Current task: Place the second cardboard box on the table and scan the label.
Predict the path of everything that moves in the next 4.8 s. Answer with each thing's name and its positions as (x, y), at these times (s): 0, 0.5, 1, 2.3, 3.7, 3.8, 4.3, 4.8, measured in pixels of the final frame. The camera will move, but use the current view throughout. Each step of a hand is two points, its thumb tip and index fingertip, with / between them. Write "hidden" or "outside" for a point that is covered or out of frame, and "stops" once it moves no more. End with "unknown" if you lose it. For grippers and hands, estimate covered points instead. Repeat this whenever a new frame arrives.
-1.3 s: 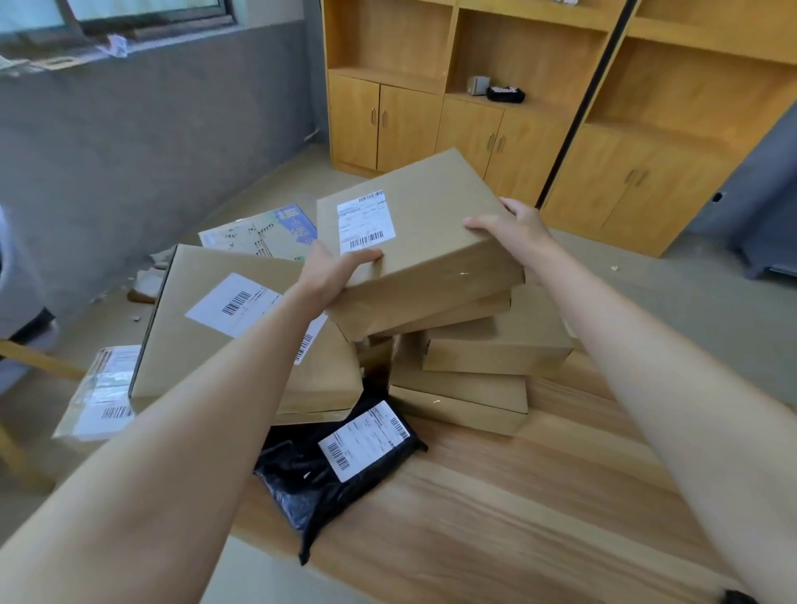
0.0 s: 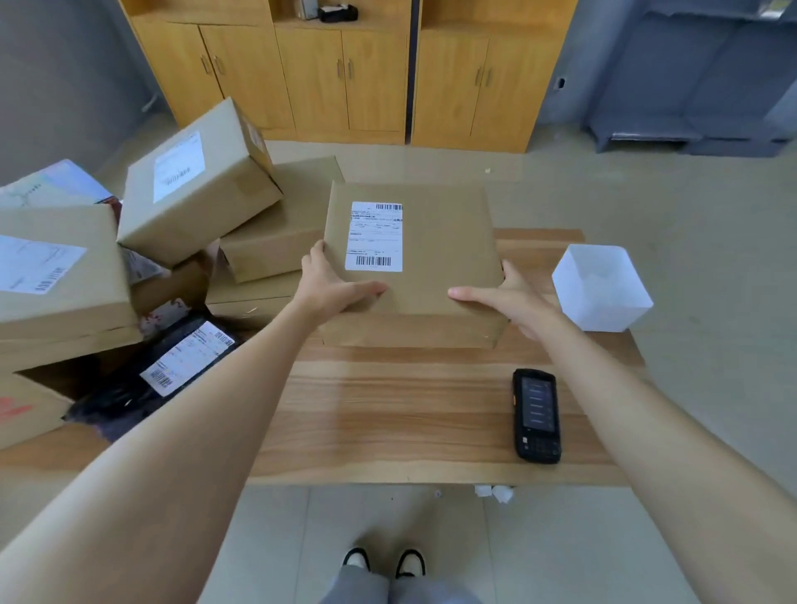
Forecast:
cardboard box with shipping label: (411, 259) (431, 299) (413, 327) stops
black handheld barcode scanner: (537, 415) (537, 415) (537, 415) (533, 410) (435, 334) (418, 342) (385, 370) (381, 380)
left hand: (385, 282)/(322, 240) (407, 336)/(354, 298) (390, 361)/(346, 330) (396, 369)/(335, 334) (390, 375)/(341, 352) (387, 375)/(342, 354) (376, 380)/(343, 358) (373, 381)/(344, 358)
right hand: (450, 291)/(479, 267) (457, 343)/(486, 323) (435, 361)/(470, 345) (504, 418)/(553, 390) (416, 343)/(420, 341) (398, 354)/(407, 353) (368, 386)/(392, 375) (363, 400)/(385, 386)

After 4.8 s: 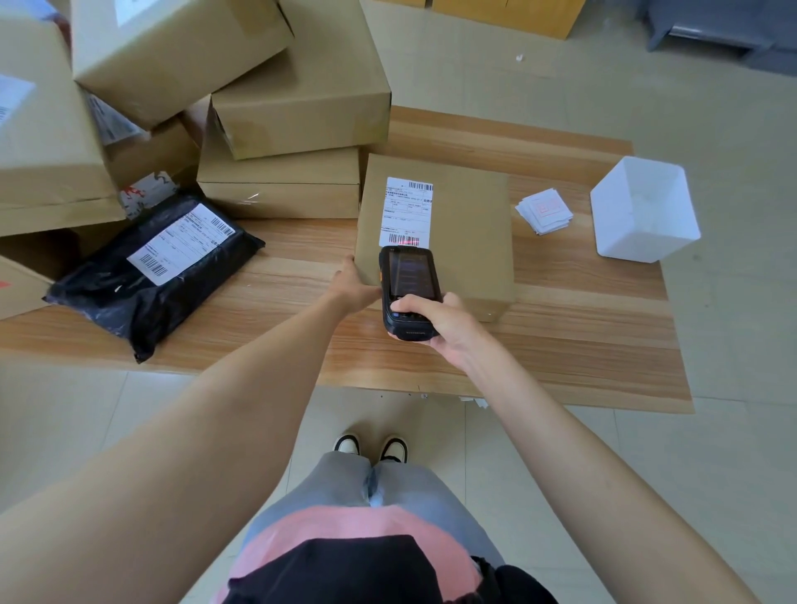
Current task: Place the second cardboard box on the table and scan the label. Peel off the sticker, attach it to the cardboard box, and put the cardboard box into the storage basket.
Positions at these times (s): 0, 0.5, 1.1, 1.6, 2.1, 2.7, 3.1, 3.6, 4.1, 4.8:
black handheld barcode scanner: (410, 290) (415, 288) (539, 274) (543, 325) (537, 335) (539, 338) stops
left hand: (391, 289)/(358, 261) (395, 288)/(359, 262) (405, 288)/(358, 265) (406, 286)/(362, 266) (407, 285)/(362, 265) (411, 285)/(365, 266) (400, 260)/(357, 238) (406, 225)/(392, 201) (506, 203)/(493, 182) (556, 212)/(543, 195)
right hand: (389, 310)/(410, 297) (393, 308)/(411, 298) (512, 290)/(533, 283) (516, 335)/(542, 327) (511, 357)/(537, 342) (511, 359)/(538, 352) (529, 303)/(560, 289) (490, 242)/(515, 225) (577, 230)/(596, 213) (569, 218)/(574, 204)

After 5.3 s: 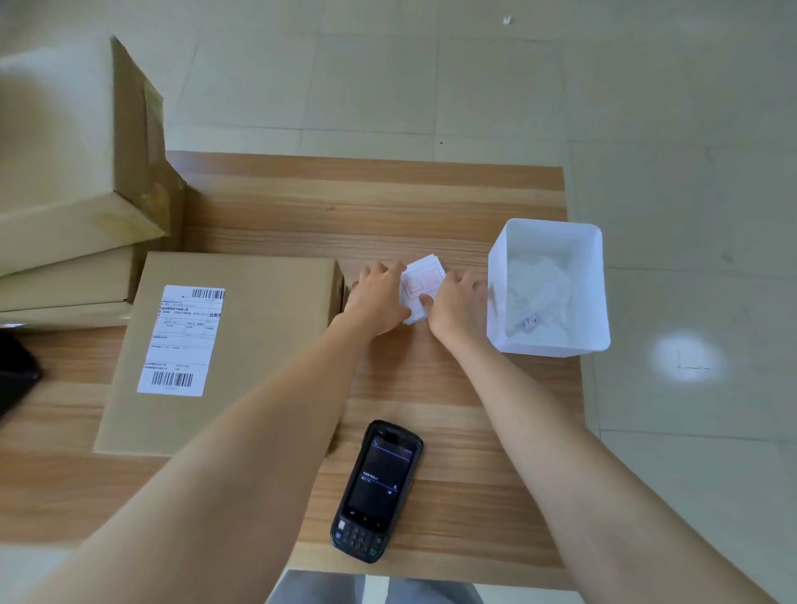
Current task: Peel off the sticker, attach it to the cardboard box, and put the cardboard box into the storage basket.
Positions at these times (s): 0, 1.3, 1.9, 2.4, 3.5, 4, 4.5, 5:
white sticker with red print: (423, 279) (416, 283) (412, 253) (382, 269) (355, 295) (367, 299) (360, 300) (367, 293)
left hand: (404, 309)/(398, 268) (388, 305)/(381, 253) (409, 281)/(397, 225) (368, 254)/(380, 245) (354, 262)/(348, 261) (358, 258)/(356, 254) (349, 249)/(346, 249) (353, 244)/(353, 239)
right hand: (427, 289)/(453, 279) (450, 284)/(447, 306) (422, 251)/(423, 263) (396, 233)/(399, 228) (364, 254)/(367, 246) (369, 250)/(370, 254) (361, 255)/(362, 245) (364, 248)/(379, 270)

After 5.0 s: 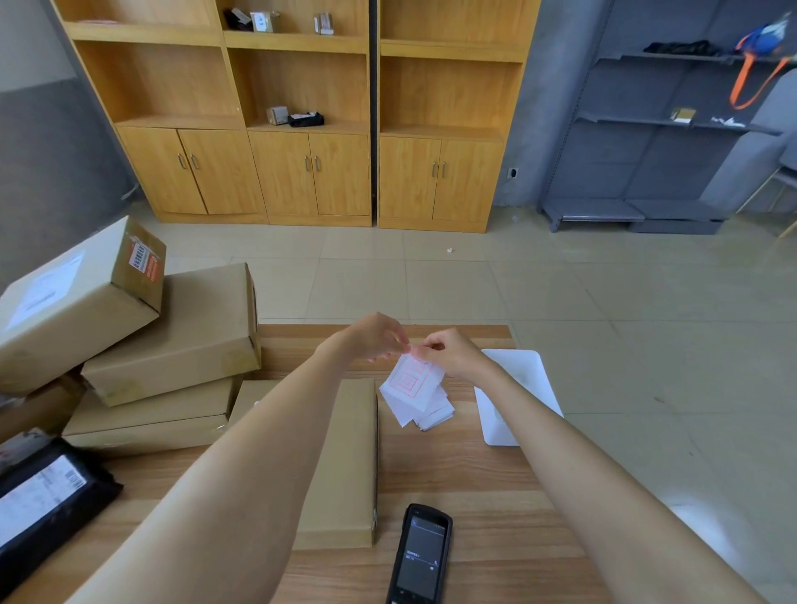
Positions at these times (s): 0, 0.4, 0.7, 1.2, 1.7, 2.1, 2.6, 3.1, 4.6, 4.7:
white sticker with red print: (413, 377) (411, 374) (410, 371) (403, 356) (395, 356) (390, 344) (387, 338) (379, 333) (386, 360) (388, 359)
white sticker backing paper: (400, 406) (392, 390) (400, 401) (401, 390) (401, 390) (401, 380) (406, 377) (414, 372) (440, 400) (442, 400)
left hand: (407, 349)/(405, 347) (407, 343)/(401, 344) (404, 344)/(396, 342) (397, 338)/(387, 333) (387, 337)/(379, 333) (372, 322)/(364, 322) (359, 318)/(355, 319) (349, 318)/(346, 317) (366, 349)/(362, 348) (368, 350)/(365, 350)
right hand: (413, 350)/(420, 363) (411, 351)/(412, 352) (406, 349)/(424, 360) (408, 357)/(412, 358) (397, 360)/(431, 365) (400, 361)/(438, 363) (410, 362)/(448, 364) (418, 363)/(453, 365) (458, 393)/(452, 392) (459, 388)/(463, 374)

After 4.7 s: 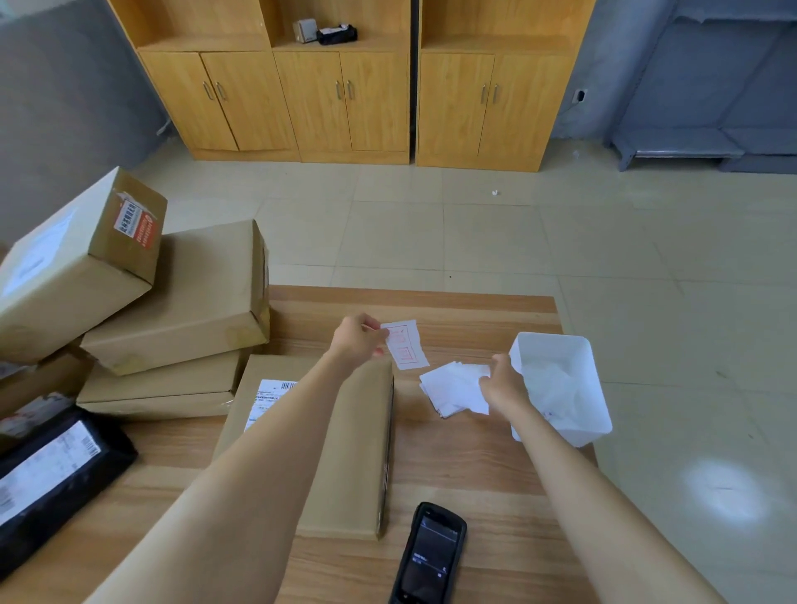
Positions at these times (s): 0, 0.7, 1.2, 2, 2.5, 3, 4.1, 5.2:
white sticker with red print: (405, 345) (387, 324) (339, 381) (327, 468) (328, 475) (328, 478) (325, 469) (340, 471)
left hand: (382, 332)/(378, 333) (358, 318)/(349, 328) (310, 384)/(309, 392) (301, 466)/(281, 477) (304, 472)/(291, 479) (300, 471)/(298, 470) (302, 497)/(313, 448) (231, 438)/(229, 445)
right hand: (487, 378)/(494, 359) (411, 336)/(416, 331) (359, 390)/(366, 370) (355, 472)/(368, 440) (358, 475)/(366, 444) (358, 469)/(357, 440) (322, 496)/(340, 471) (384, 438)/(407, 435)

